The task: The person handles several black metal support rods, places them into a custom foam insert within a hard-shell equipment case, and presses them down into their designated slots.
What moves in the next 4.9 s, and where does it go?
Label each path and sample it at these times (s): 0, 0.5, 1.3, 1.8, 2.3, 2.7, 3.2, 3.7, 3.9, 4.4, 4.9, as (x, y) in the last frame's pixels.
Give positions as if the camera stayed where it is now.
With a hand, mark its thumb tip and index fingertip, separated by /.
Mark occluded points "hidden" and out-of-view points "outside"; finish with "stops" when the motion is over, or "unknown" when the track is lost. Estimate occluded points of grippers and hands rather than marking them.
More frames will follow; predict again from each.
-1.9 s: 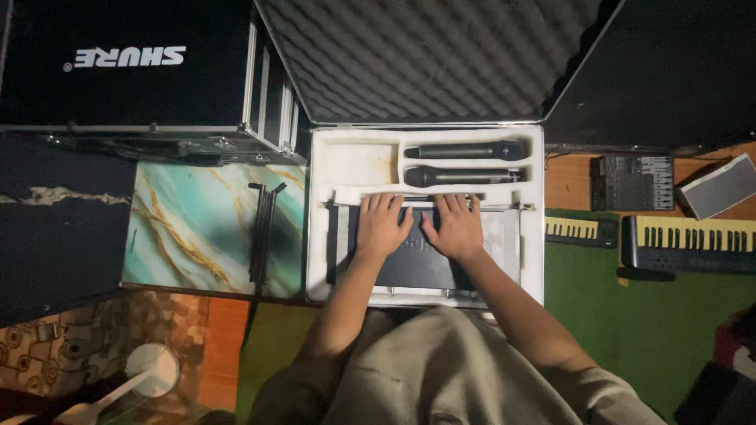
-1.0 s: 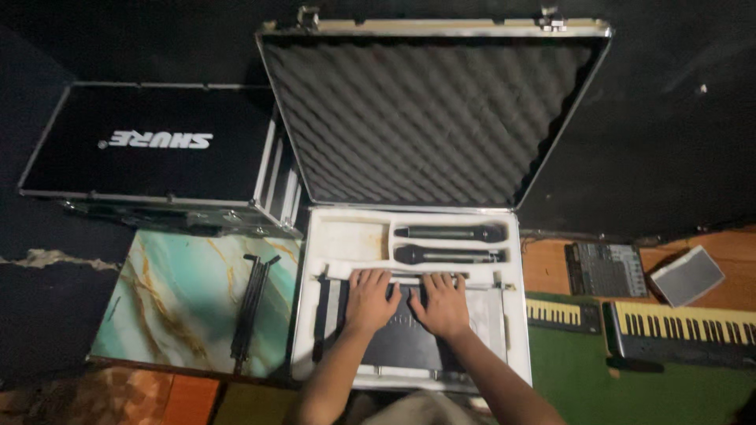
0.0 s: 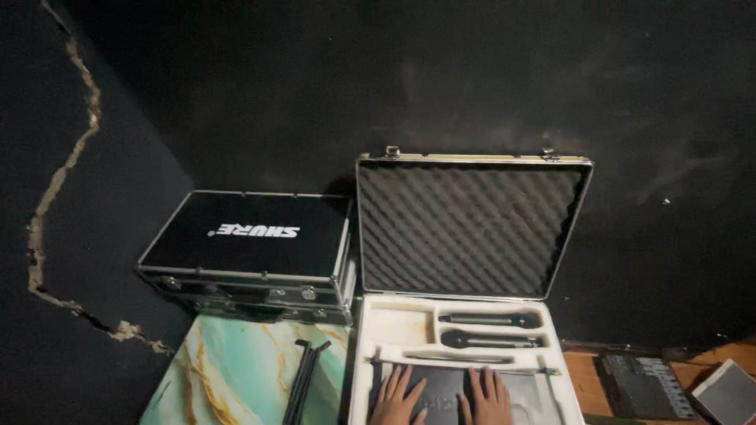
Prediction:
black rod antenna: (307, 384) (307, 384) (307, 384) (307, 384) (307, 384) (307, 384) (307, 386) (317, 382) (311, 377) (254, 391) (265, 398)
left hand: (424, 413)/(424, 381) (350, 420)/(353, 400) outside outside/(253, 423) (235, 414)/(236, 395) (269, 411)/(268, 392) (283, 405)/(285, 390) (278, 400)/(281, 390) (275, 395)/(281, 389) (237, 363)/(253, 365) (224, 368)/(240, 373)
right hand: (459, 393)/(470, 360) (419, 422)/(431, 390) outside outside/(357, 418) (291, 419)/(301, 404) (298, 411)/(305, 403) (288, 413)/(301, 409) (307, 419)/(311, 414) (294, 410)/(298, 414) (258, 423)/(264, 417) outside

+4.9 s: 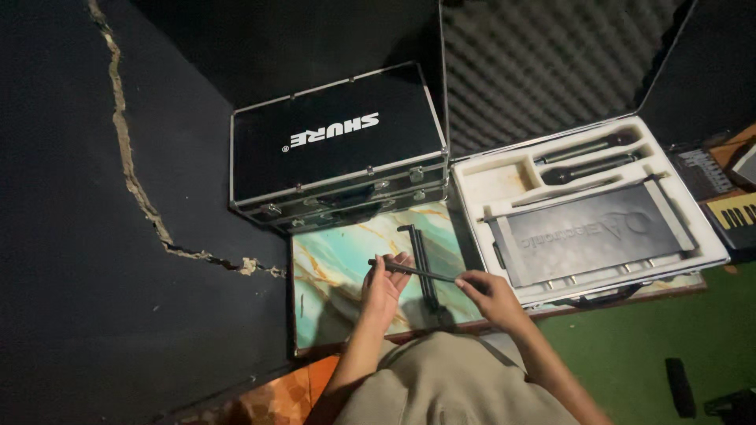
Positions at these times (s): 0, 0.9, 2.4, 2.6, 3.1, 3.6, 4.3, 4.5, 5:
black rod antenna: (419, 273) (574, 244) (596, 219) (611, 215) (615, 204) (612, 211) (591, 183) stops
left hand: (376, 259)/(391, 259) (515, 250)/(525, 249) (559, 223)/(555, 225) (575, 222)/(570, 224) (581, 211)/(569, 211) (585, 208)/(576, 208) (571, 191)/(559, 188) stops
right hand: (460, 286)/(460, 284) (650, 240)/(636, 235) (675, 202)/(664, 199) (679, 202)/(673, 197) (676, 185)/(669, 176) (652, 206)/(646, 201) (631, 181)/(625, 170) stops

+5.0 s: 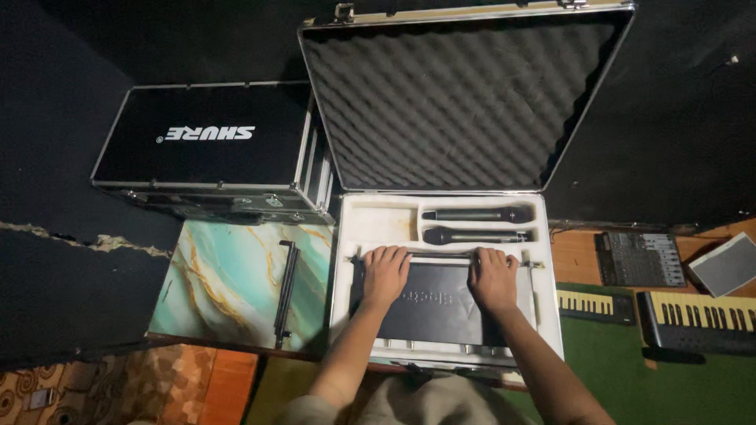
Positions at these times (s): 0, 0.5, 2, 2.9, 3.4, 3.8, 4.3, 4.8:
left hand: (409, 259)/(405, 251) (408, 258)/(403, 249) (409, 259)/(405, 252) (415, 263)/(413, 258) (414, 268)/(413, 258) (398, 333)/(389, 307) (360, 382)/(342, 348) outside/(232, 400)
right hand: (474, 265)/(478, 254) (472, 261)/(476, 257) (455, 269)/(471, 254) (448, 277)/(459, 256) (452, 278)/(461, 256) (479, 322)/(494, 289) (479, 374)/(492, 337) (401, 400)/(409, 364)

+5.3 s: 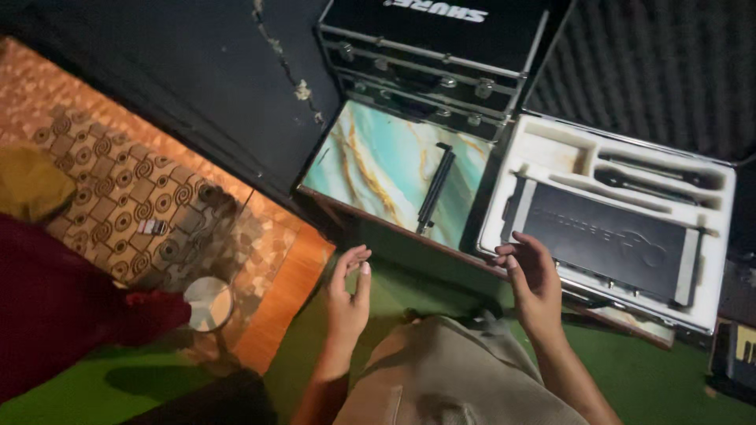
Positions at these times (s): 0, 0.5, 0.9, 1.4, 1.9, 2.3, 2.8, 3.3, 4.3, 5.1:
black rod antenna: (438, 190) (438, 190) (438, 190) (438, 190) (438, 190) (438, 190) (441, 182) (455, 160) (523, 181) (514, 223)
left hand: (366, 266)/(363, 248) (348, 250)/(347, 237) (373, 196)/(374, 189) (412, 149)/(414, 146) (415, 178)/(416, 175) (432, 198)/(429, 192) (431, 199)/(430, 191) (445, 176)/(449, 168) (494, 195)/(504, 184) (460, 211)/(466, 209)
right hand: (509, 261)/(516, 235) (487, 232)/(489, 209) (492, 190)/(495, 174) (481, 175)/(486, 162) (449, 194)/(448, 196) (436, 202)/(440, 201) (435, 200)/(440, 203) (448, 166)/(451, 169) (514, 179)/(513, 189) (538, 214)/(533, 210)

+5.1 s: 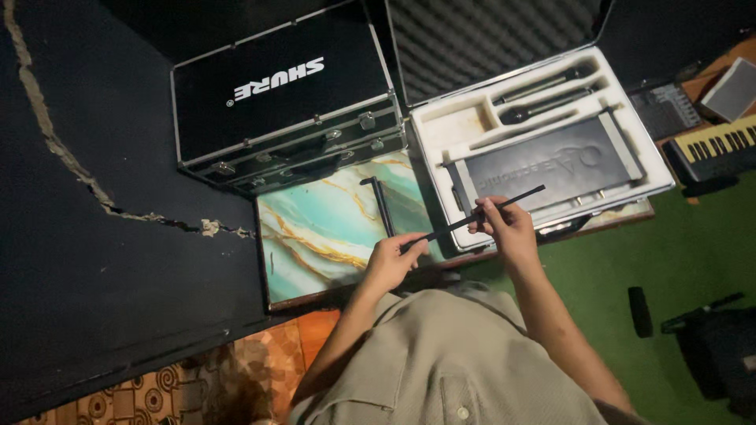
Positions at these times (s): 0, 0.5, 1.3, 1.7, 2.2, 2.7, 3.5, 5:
black rod antenna: (472, 218) (486, 229) (605, 216) (599, 206) (573, 178) (552, 161) (546, 135) (525, 125)
left hand: (424, 245)/(427, 237) (436, 249)/(439, 241) (550, 217)/(552, 224) (551, 215)/(548, 212) (523, 182)/(521, 190) (502, 170)/(504, 170) (517, 145)/(510, 141) (500, 134)/(491, 127)
right hand: (487, 204)/(479, 200) (529, 215)/(526, 208) (695, 209)/(690, 193) (699, 191)/(686, 169) (660, 160)/(656, 154) (630, 137)/(618, 132) (602, 115)/(600, 112) (576, 108)/(577, 90)

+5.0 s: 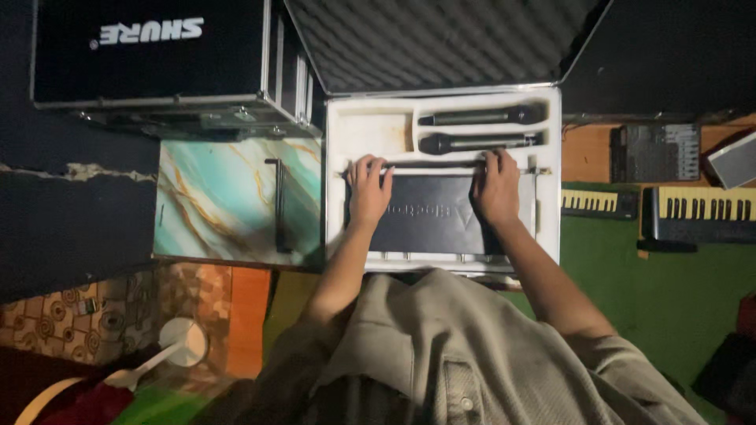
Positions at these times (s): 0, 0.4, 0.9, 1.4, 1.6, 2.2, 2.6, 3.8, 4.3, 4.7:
left hand: (391, 173)/(383, 162) (394, 174)/(386, 164) (394, 171)/(387, 162) (394, 172)/(384, 166) (393, 173)/(384, 164) (393, 178)/(381, 163) (409, 228)/(402, 203) (258, 376)/(234, 351) outside outside
right hand: (480, 171)/(487, 152) (473, 173)/(477, 164) (471, 170)/(475, 163) (468, 174)/(474, 164) (469, 173)/(474, 167) (469, 178)/(475, 169) (493, 207)/(499, 184) (359, 320)/(352, 287) outside/(224, 406) outside/(187, 420)

